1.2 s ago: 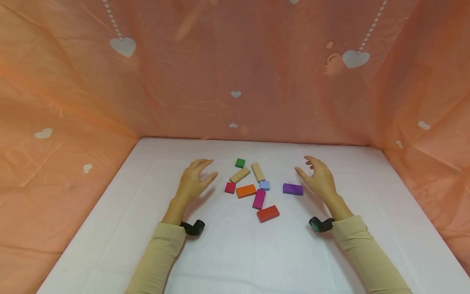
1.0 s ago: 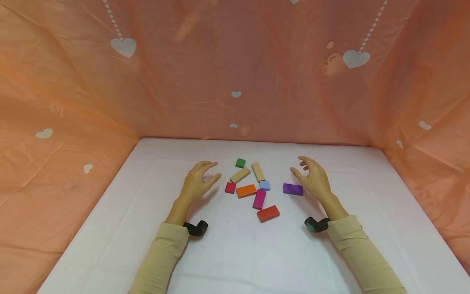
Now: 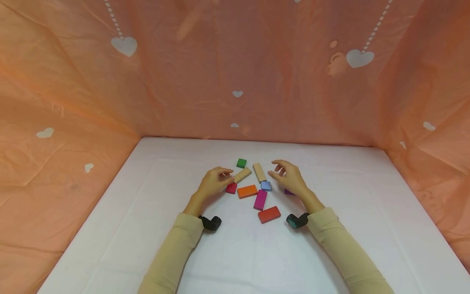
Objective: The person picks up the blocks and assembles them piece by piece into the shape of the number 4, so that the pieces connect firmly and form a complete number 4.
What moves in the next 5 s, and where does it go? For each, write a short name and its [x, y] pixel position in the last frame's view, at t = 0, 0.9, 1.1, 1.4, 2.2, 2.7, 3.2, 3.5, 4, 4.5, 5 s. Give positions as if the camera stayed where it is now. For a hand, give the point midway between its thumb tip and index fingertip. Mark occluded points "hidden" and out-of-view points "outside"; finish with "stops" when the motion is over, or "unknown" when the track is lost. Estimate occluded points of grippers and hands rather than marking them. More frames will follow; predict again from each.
right hand: [268, 168] [249, 163] [248, 162] [245, 162] [242, 163] stops

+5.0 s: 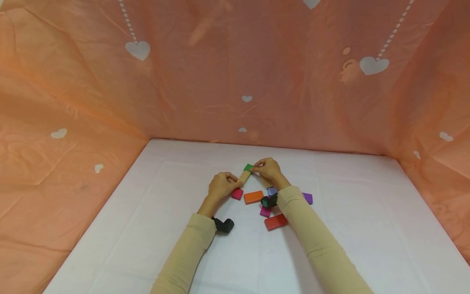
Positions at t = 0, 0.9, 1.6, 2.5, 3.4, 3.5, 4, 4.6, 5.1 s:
left hand: [237, 183] [238, 183] [237, 184] [231, 191] stops
right hand: [250, 168] [249, 168] [252, 167] [255, 179] [254, 192] [254, 193] stops

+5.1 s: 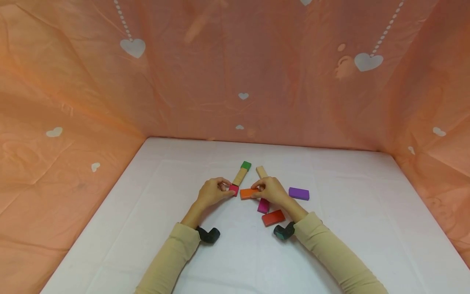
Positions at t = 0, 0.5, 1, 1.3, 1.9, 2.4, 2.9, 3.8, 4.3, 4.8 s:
right hand: [248, 192] [247, 191] [246, 191] [246, 192] [250, 189] [262, 189] [271, 189] stops

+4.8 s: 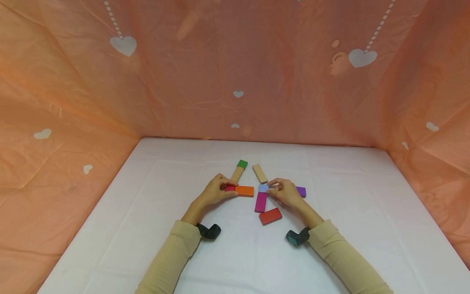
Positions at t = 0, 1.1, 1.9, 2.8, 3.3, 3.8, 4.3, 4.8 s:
right hand: [265, 189] [261, 190] [260, 192] [262, 185] [260, 177] [261, 172] stops

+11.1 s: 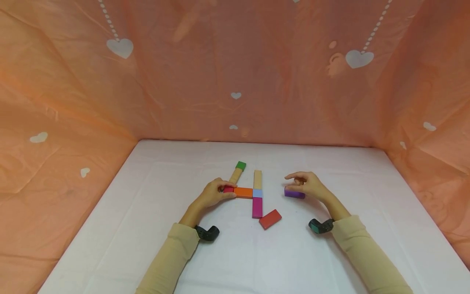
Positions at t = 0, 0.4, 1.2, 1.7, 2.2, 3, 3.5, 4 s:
purple rectangular block: [295, 192] [295, 192] [295, 191] [295, 191] [290, 193] [285, 193] [282, 193] [279, 194]
right hand: [284, 184] [288, 187] [292, 193] [292, 194] [288, 194] [282, 195] [280, 196] [276, 196]

